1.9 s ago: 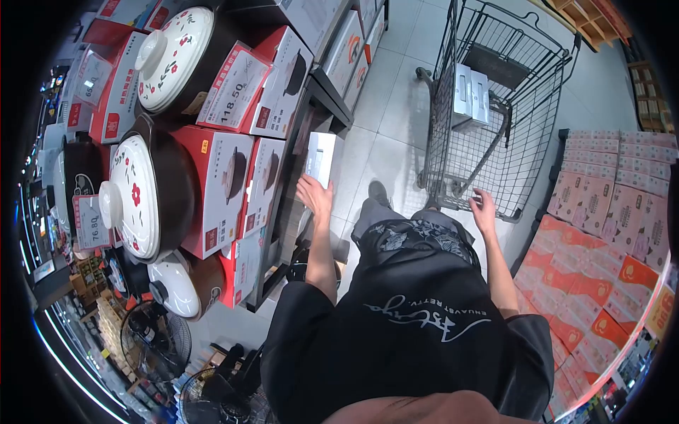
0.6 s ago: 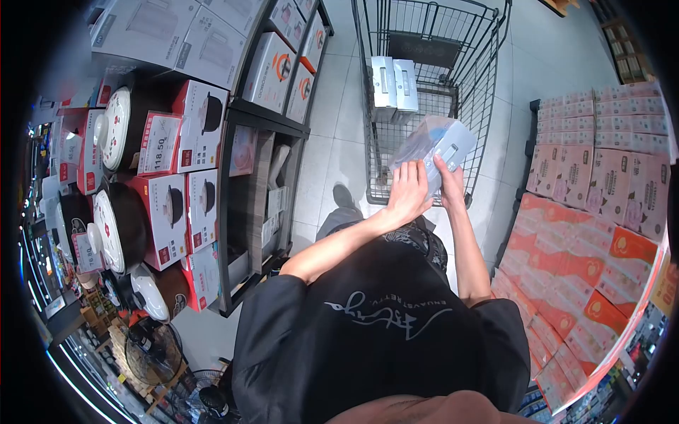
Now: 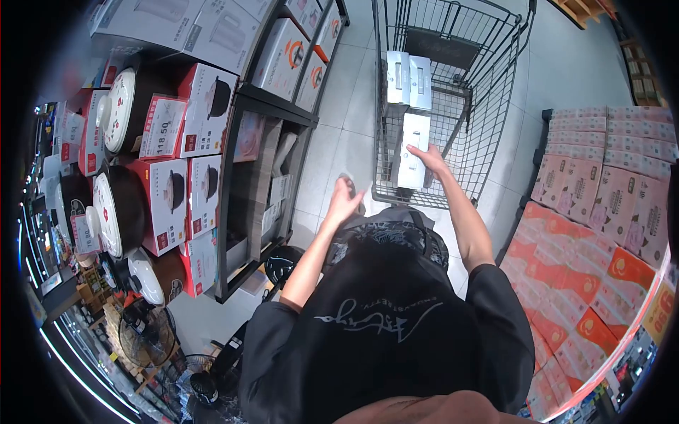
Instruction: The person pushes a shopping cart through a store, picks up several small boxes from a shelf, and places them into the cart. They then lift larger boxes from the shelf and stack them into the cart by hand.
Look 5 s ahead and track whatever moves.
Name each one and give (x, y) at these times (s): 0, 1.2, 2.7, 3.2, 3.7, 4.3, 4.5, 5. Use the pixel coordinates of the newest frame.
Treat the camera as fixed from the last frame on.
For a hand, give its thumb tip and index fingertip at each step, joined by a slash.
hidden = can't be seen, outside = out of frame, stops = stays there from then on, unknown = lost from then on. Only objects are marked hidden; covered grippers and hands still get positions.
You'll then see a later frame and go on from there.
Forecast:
small white box with handle: (414, 151) (405, 142) (398, 137) stops
small white box with handle: (248, 137) (248, 137) (248, 137) hidden hidden (252, 134) (250, 146) (272, 183)
left hand: (363, 192)/(347, 179) (315, 250)/(310, 253) (257, 168)/(242, 176) (252, 141)/(249, 143) (249, 138)/(243, 140) (255, 147)/(248, 151) (257, 164)/(239, 165) (283, 210)/(251, 201)
right hand: (408, 148)/(413, 144) (398, 137)/(408, 134) (421, 174)/(439, 164) (407, 203)/(427, 188) (408, 203)/(429, 188) (404, 201)/(426, 187) (405, 199)/(424, 183) (362, 202)/(367, 177)

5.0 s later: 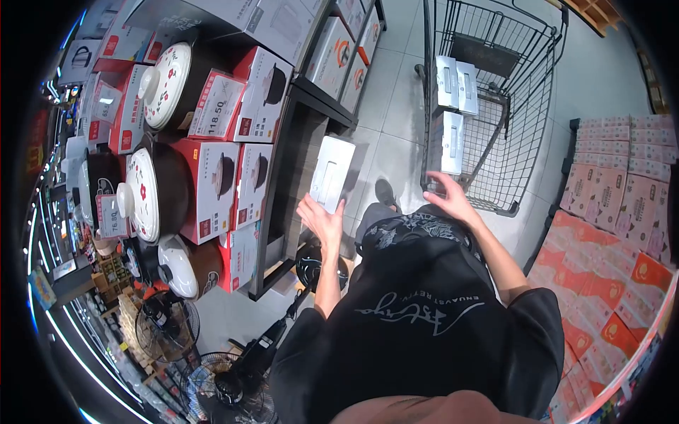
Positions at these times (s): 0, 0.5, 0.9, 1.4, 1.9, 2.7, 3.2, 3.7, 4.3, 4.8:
black wire shopping cart: (488, 111) (488, 111) (488, 111) (488, 111) (488, 111) (488, 111) (488, 111) (484, 97) (483, 92) (479, 71)
small white box with handle: (333, 174) (460, 127) (512, 141) (489, 144) (460, 145) (448, 139) (495, 95) stops
left hand: (341, 203)/(308, 192) (451, 177)/(448, 141) (503, 200)/(510, 160) (371, 202)/(358, 197) (365, 260)/(356, 262) (374, 234)/(365, 238) (425, 185)/(412, 191) (426, 190)/(422, 196) (420, 175)/(418, 179) (417, 143)/(415, 144)
right hand: (426, 196)/(429, 173) (474, 153)/(483, 133) (530, 157)/(533, 148) (496, 142)/(498, 137) (473, 139)/(475, 132) (467, 139)/(479, 131) (533, 181)/(541, 181) (516, 198)/(517, 194) (508, 188)/(510, 185) (486, 186)/(490, 169)

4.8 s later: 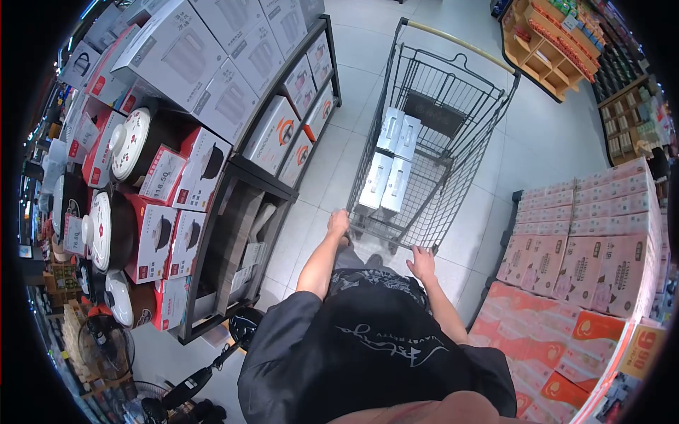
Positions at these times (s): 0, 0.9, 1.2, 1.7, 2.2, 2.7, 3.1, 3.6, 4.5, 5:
black wire shopping cart: (422, 148) (455, 143) (460, 138) (458, 137) (454, 136) (459, 139) stops
white and orange QOBO box: (274, 135) (274, 135) (274, 135) (283, 137) (284, 130) (287, 130) (286, 132) (287, 135) (293, 125) (321, 123)
left hand: (346, 214)/(345, 215) (379, 196)/(375, 197) (348, 186)/(335, 184) (287, 149)/(268, 146) (280, 132)/(265, 139) (278, 132)/(266, 136) (278, 134)/(267, 137) (281, 139)/(270, 141) (299, 138)/(278, 123) (326, 143)/(308, 118)
right hand: (408, 261)/(414, 245) (422, 247)/(431, 231) (438, 239)/(445, 229) (439, 228)/(441, 218) (417, 200)/(423, 195) (421, 199)/(426, 195) (421, 200)/(426, 193) (422, 200)/(428, 195) (423, 206)/(428, 203) (419, 195)/(423, 189)

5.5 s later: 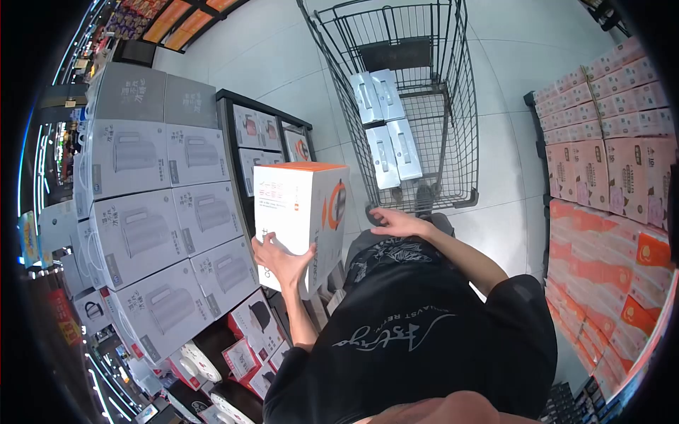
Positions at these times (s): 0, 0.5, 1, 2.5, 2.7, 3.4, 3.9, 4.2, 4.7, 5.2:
black wire shopping cart: (408, 111) (408, 111) (408, 111) (408, 111) (408, 111) (408, 111) (408, 111) (411, 107) (415, 103) (406, 87)
white and orange QOBO box: (300, 223) (396, 145) (469, 126) (430, 100) (432, 101) (432, 105) (437, 124) stops
left hand: (310, 248)/(270, 236) (431, 171)/(381, 145) (474, 147)/(435, 121) (421, 110)/(411, 102) (421, 110)/(410, 101) (424, 114)/(416, 107) (388, 143)/(383, 143) (382, 211)/(377, 219) (379, 221)/(379, 223) (375, 210)/(374, 209)
right hand: (374, 232)/(372, 212) (446, 145)/(448, 134) (498, 128)/(473, 124) (437, 94)/(443, 92) (439, 98)/(445, 92) (439, 100)/(448, 92) (479, 164)/(485, 152) (473, 199)/(476, 193) (476, 209)/(478, 202) (475, 193)/(478, 189)

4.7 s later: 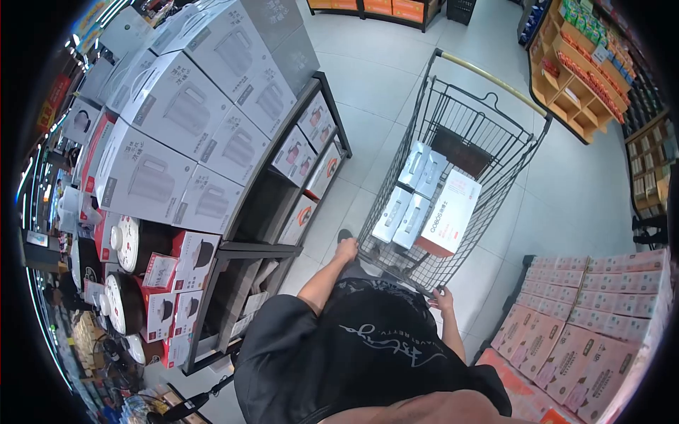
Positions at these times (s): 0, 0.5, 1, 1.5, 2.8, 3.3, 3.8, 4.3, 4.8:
black wire shopping cart: (446, 185) (434, 167) (225, 164) stops
white electric kettle box: (178, 103) (178, 103) (178, 103) (178, 103) hidden hidden (184, 107) (188, 112) (188, 111)
left hand: (356, 244)/(355, 245) (361, 233)/(360, 232) (311, 220)/(306, 223) (271, 204)/(272, 208) unknown
right hand: (434, 290)/(438, 286) (441, 278)/(445, 277) (371, 195)/(380, 186) (118, 97)/(121, 89) unknown

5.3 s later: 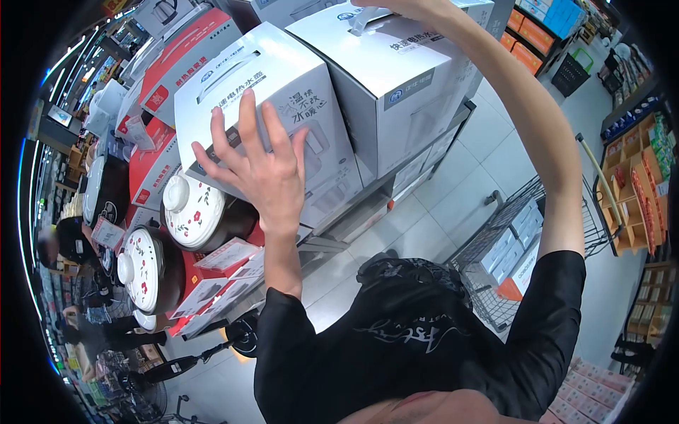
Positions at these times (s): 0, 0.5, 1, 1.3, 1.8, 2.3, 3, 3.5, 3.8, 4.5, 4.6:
white electric kettle box: (387, 76) (421, 83) (484, 121) (524, 155) (575, 190) (582, 209) (569, 188) (567, 187) (570, 190) (578, 203) (578, 203)
left hand: (309, 132)/(275, 106) (313, 119)/(280, 89) (321, 114)/(287, 84) (324, 105)/(291, 75) (491, 167)/(500, 155) (459, 228)/(454, 220) (423, 261)/(412, 260) (418, 260)/(407, 260) (422, 256)/(411, 256) (426, 265)/(414, 263) (431, 260)/(419, 258)
right hand: outside/(368, 3) (409, 1)/(423, 16) (489, 38)/(528, 69) (551, 113)/(572, 142) (594, 170)/(599, 190) (591, 191)/(590, 198) (580, 173)/(578, 177) (578, 172)/(576, 178) (580, 174)/(578, 182) (581, 184)/(587, 179) (579, 177)/(584, 170)

